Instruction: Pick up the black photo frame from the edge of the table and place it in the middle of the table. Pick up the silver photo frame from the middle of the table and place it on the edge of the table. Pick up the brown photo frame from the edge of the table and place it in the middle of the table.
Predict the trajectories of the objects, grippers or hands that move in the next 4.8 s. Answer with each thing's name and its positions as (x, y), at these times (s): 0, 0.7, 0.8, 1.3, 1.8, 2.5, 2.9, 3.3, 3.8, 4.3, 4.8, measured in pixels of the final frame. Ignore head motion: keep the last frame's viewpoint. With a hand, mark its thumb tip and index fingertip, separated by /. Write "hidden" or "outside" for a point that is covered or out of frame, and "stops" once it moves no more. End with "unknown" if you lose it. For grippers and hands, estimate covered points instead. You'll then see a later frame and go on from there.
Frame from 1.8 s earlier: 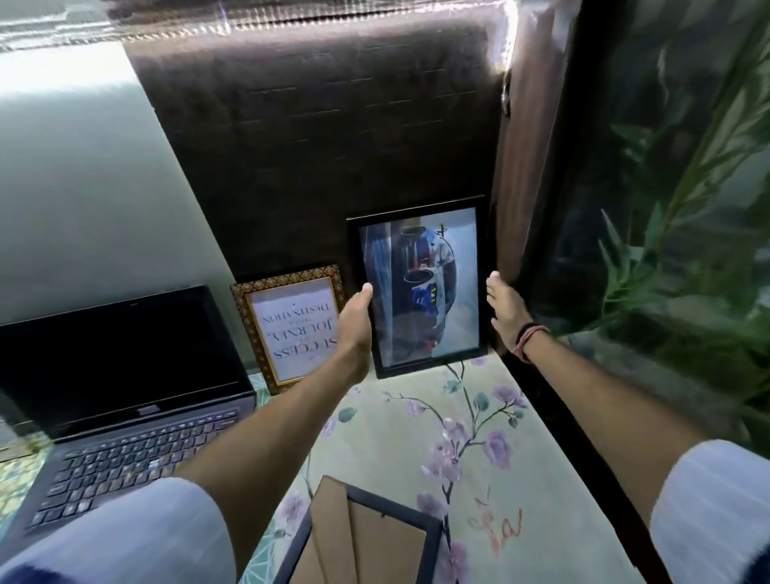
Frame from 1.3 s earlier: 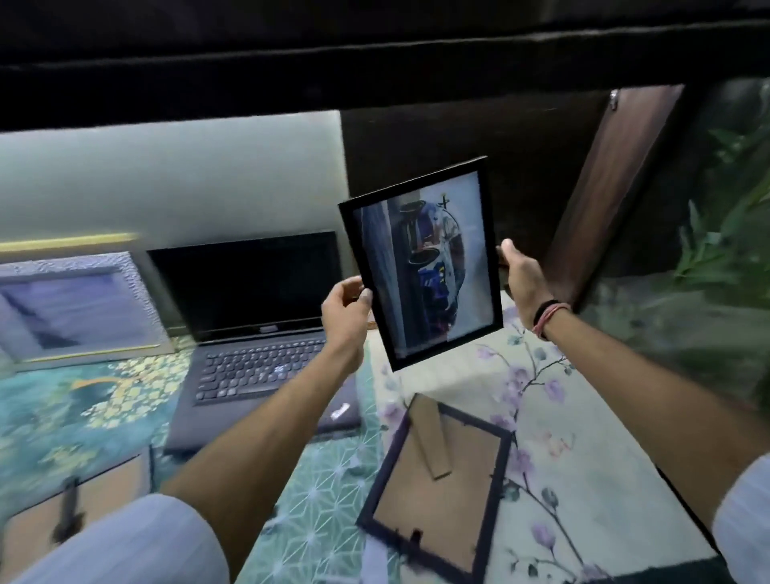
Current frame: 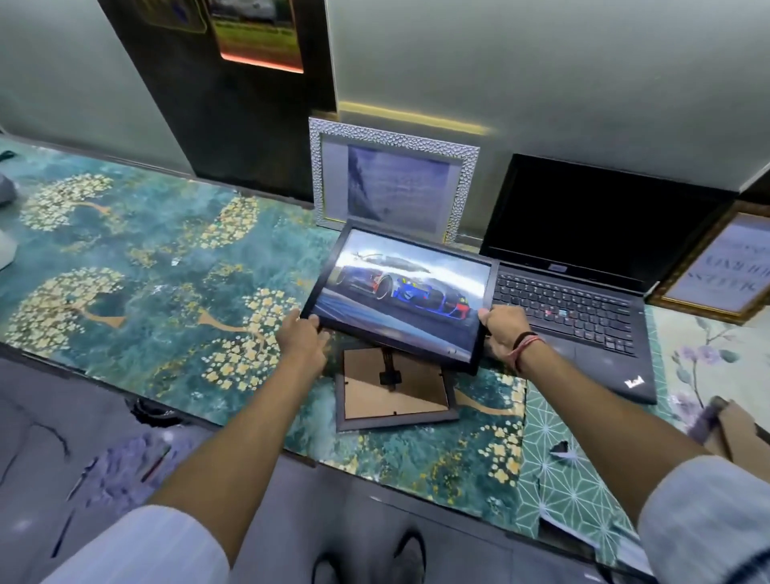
black frame with car picture: (403, 294) (393, 308) stops
silver textured photo frame: (391, 185) (391, 185) (391, 185) (396, 190) (388, 180) (682, 261) outside outside outside outside outside
left hand: (322, 327)/(310, 304) (306, 322)/(298, 330) (309, 312)/(300, 320) (327, 204)/(313, 178) (308, 194)/(312, 188) (562, 329)/(561, 311) outside outside outside outside (694, 271)/(678, 268)
right hand: (478, 313)/(480, 316) (469, 322)/(471, 327) (469, 307)/(471, 312) (457, 206)/(471, 193) (478, 127)/(473, 132) (757, 311)/(752, 329) outside outside outside outside outside

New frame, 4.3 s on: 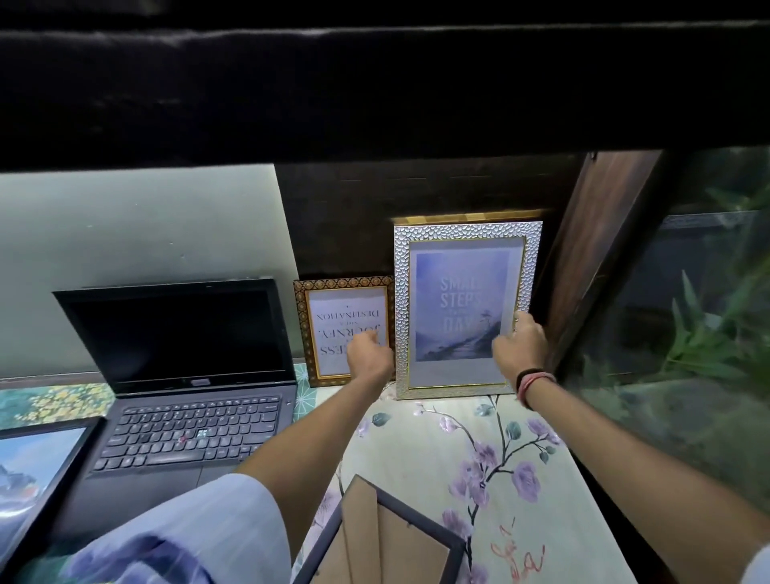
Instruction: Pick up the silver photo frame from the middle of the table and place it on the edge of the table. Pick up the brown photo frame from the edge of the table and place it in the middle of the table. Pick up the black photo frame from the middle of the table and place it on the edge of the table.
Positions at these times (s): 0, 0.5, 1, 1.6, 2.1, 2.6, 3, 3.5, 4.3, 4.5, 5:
black frame with car picture: (22, 488) (22, 488) (22, 488) (22, 488) (22, 488) (22, 488) (22, 488) outside outside outside (4, 350)
brown-gold 'Success' photo frame: (345, 330) (355, 335) (319, 360) (110, 362) outside outside outside outside stops
left hand: (375, 355)/(383, 349) (319, 348)/(310, 348) (262, 391)/(266, 391) outside outside outside outside outside outside outside outside
right hand: (505, 340)/(503, 327) (416, 377)/(423, 357) (356, 403)/(370, 405) (37, 346)/(31, 351) outside outside outside (45, 470)/(94, 460) (39, 376)/(78, 341) (42, 368)/(87, 333) (40, 369)/(90, 330)

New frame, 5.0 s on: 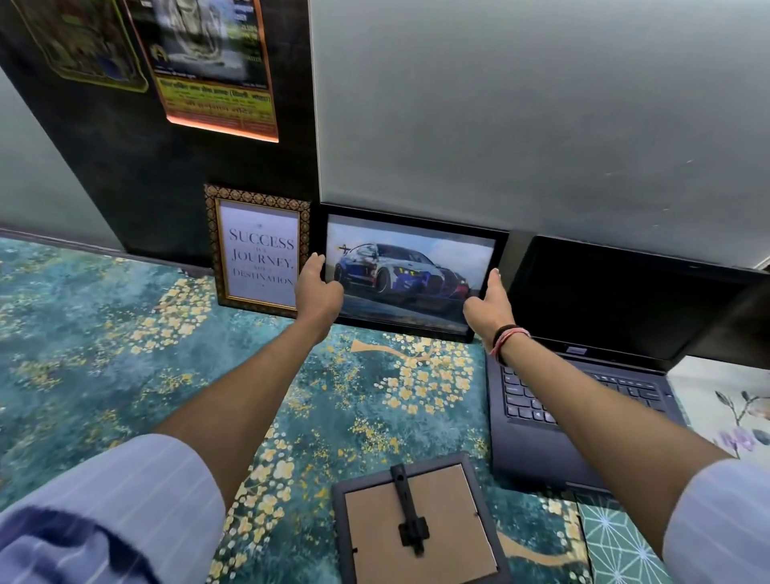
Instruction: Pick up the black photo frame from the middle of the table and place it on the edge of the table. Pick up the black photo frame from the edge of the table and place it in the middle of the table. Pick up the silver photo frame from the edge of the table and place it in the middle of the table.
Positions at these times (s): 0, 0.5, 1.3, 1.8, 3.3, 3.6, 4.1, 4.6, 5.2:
left hand: (328, 291)/(318, 258) (350, 316)/(340, 283) (704, 535)/(700, 523) outside outside outside outside outside outside
right hand: (467, 305)/(495, 274) (466, 333)/(483, 295) outside outside outside outside outside outside outside

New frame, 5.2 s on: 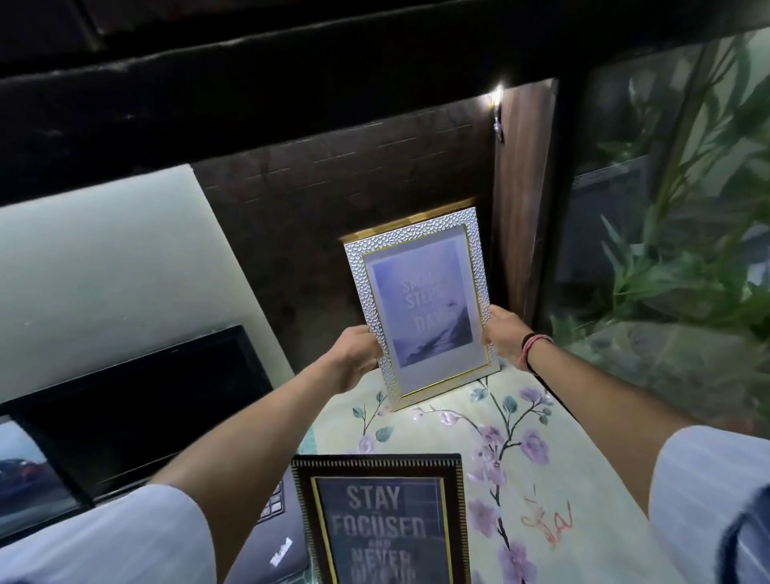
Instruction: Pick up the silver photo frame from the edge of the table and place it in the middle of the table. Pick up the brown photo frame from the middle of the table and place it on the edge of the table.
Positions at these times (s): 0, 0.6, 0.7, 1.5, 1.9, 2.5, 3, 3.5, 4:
silver textured photo frame: (423, 307) (387, 317) (385, 315) (396, 312) stops
left hand: (384, 358)/(399, 345) (343, 373)/(362, 353) (344, 374)/(360, 351) (114, 540)/(132, 503) outside outside outside outside outside
right hand: (493, 342)/(476, 328) (452, 350)/(433, 329) (449, 346)/(434, 326) (319, 322)/(299, 321) outside outside outside outside outside

